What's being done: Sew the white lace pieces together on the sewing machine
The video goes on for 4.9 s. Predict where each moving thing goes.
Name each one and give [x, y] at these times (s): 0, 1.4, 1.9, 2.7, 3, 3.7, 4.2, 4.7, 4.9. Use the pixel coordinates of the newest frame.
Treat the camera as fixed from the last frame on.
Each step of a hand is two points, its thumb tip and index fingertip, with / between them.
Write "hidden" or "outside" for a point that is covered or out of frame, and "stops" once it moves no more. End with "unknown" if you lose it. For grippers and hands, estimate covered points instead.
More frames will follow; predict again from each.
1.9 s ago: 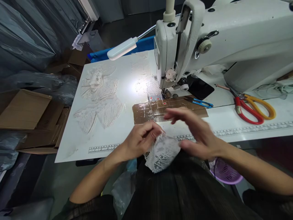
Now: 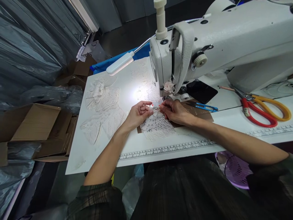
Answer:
white lace piece: [156, 124] [151, 119] [157, 120] [158, 118] [156, 133] [153, 119] [153, 125] [153, 130] [152, 131]
left hand: [155, 113]/[153, 106] [149, 108]/[146, 103] [158, 114]/[153, 109] [161, 116]/[155, 105] [162, 123]/[162, 113] [157, 123]/[154, 129] [155, 130]/[155, 128] [154, 133]/[151, 130] [153, 133]/[151, 130]
right hand: [160, 108]/[161, 111] [158, 116]/[159, 116] [160, 115]/[159, 115] [159, 108]/[164, 113] [162, 109]/[165, 113] [160, 114]/[164, 115] [161, 125]/[157, 119] [158, 127]/[160, 131] [162, 123]/[164, 126]

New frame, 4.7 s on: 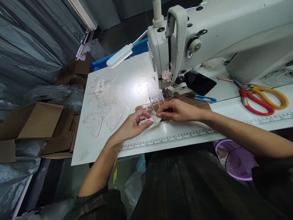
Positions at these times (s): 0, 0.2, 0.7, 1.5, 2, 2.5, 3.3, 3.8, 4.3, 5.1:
white lace piece: [153, 120] [152, 121] [153, 121] [157, 122] [155, 122] [154, 117] [153, 116] [148, 113] [157, 116] [160, 116]
left hand: [154, 123]/[151, 121] [152, 123]/[151, 121] [153, 123]/[152, 122] [155, 122]/[155, 123] [148, 119]/[148, 114] [148, 119]/[149, 118] [147, 114]/[147, 105] [149, 106]/[147, 107] [160, 106]/[158, 105] [157, 107]/[155, 108]
right hand: [157, 118]/[160, 121] [161, 113]/[164, 117] [157, 121]/[161, 124] [161, 118]/[164, 120] [162, 111]/[165, 116] [165, 106]/[169, 110] [163, 105]/[167, 108] [182, 100]/[187, 105] [199, 133]/[204, 133] [162, 110]/[167, 109]

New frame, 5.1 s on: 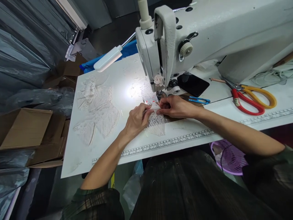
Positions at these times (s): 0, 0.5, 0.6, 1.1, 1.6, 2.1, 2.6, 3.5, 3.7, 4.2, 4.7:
white lace piece: [155, 120] [151, 117] [146, 116] [149, 119] [149, 118] [146, 117] [152, 119] [151, 115] stops
left hand: [152, 111]/[149, 112] [146, 107]/[144, 109] [143, 105]/[142, 105] [156, 114]/[154, 112] [155, 113]/[154, 110] [154, 127]/[154, 125] [162, 139]/[160, 135] [156, 132]/[157, 133] stops
right hand: [157, 114]/[162, 112] [160, 108]/[160, 110] [161, 107]/[163, 109] [170, 119]/[172, 123] [232, 155]/[236, 164] [217, 149]/[214, 153] [163, 109]/[155, 107] [165, 113]/[159, 112] [169, 110]/[157, 110] [166, 112]/[157, 109] [170, 117]/[159, 120]

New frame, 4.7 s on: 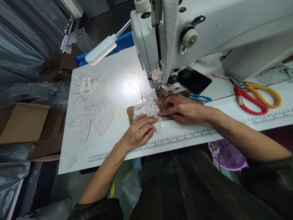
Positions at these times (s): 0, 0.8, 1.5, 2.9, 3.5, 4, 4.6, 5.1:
white lace piece: [147, 114] [149, 115] [150, 115] [153, 111] [153, 111] [153, 110] [155, 108] [149, 103]
left hand: [153, 130]/[155, 130] [150, 107]/[150, 102] [151, 108]/[152, 104] [155, 106]/[159, 98] [155, 105]/[158, 98] [155, 107]/[159, 102] [156, 101]/[157, 95] [143, 88]/[146, 87]
right hand: [169, 115]/[157, 118] [167, 115]/[157, 117] [168, 115]/[157, 117] [167, 109]/[157, 108] [168, 109]/[158, 108] [168, 108]/[158, 107] [165, 104]/[158, 101] [170, 106]/[158, 101]

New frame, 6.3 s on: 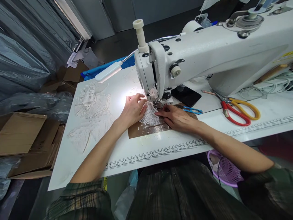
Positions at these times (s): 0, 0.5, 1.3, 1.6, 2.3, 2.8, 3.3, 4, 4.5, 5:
white lace piece: [150, 114] [149, 114] [149, 111] [150, 112] [150, 112] [150, 112] [148, 112] [147, 110] [147, 109] [147, 107]
left hand: [147, 106]/[147, 105] [153, 118]/[152, 120] [155, 121]/[155, 122] [155, 122]/[156, 123] [155, 123]/[157, 123] [156, 128]/[157, 124] [154, 126]/[157, 123] [154, 124]/[157, 117] stops
right hand: [165, 118]/[155, 115] [161, 126]/[156, 115] [163, 125]/[157, 125] [164, 118]/[157, 116] [166, 116]/[156, 113] [165, 119]/[157, 118] [163, 118]/[155, 116] [164, 116]/[155, 112] [163, 116]/[155, 111] [166, 110]/[161, 107]

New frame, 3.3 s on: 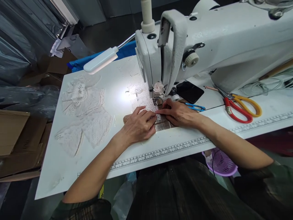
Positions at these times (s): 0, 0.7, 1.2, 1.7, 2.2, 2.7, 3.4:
white lace piece: [148, 109] [147, 107] [146, 106] [147, 104] [145, 102] [145, 100] [144, 98]
left hand: [155, 124]/[157, 121] [154, 123]/[157, 114] [155, 121]/[157, 112] [155, 121]/[156, 112] [155, 121]/[156, 113] [155, 120]/[154, 110] [156, 119]/[154, 105]
right hand: [164, 116]/[155, 114] [164, 113]/[155, 109] [163, 113]/[155, 108] [168, 107]/[161, 104] [164, 115]/[155, 111] [164, 114]/[155, 108] [165, 99]/[167, 105]

